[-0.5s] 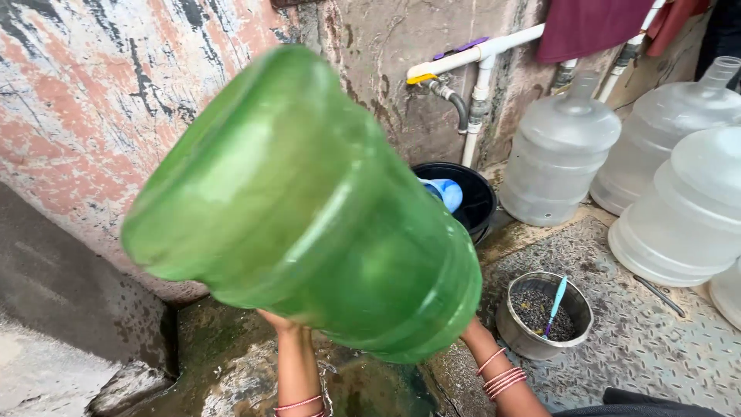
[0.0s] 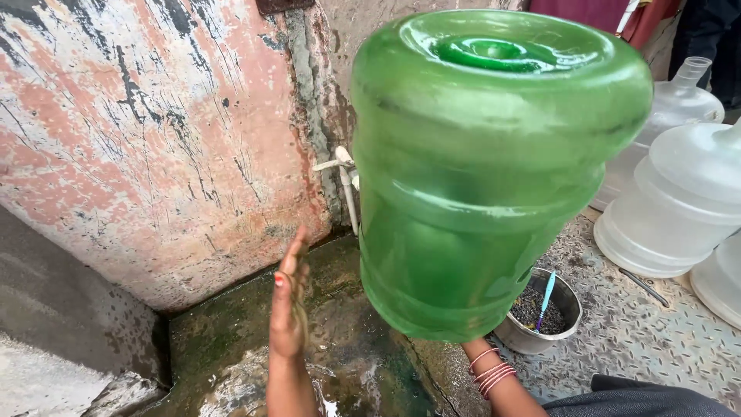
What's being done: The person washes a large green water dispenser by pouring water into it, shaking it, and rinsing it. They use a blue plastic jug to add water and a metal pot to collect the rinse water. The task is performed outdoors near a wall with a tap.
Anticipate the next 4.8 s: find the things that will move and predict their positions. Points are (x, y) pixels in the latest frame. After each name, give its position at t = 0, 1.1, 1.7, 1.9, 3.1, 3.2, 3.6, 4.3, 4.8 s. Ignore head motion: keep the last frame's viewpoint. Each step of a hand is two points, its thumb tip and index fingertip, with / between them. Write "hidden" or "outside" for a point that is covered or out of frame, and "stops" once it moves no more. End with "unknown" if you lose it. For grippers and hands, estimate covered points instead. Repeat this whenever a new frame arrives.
large green water bottle: (477, 180) (301, 200) (271, 214) (309, 196) (275, 215) (294, 217) (343, 206) (339, 182) (301, 185)
left hand: (279, 278)/(296, 234) (283, 267)/(299, 242) (245, 279)/(268, 247) (276, 283)/(282, 255) (233, 284)/(262, 250) (256, 281)/(282, 254) (226, 280)/(260, 244) (216, 282)/(236, 247) (253, 277)/(280, 236)

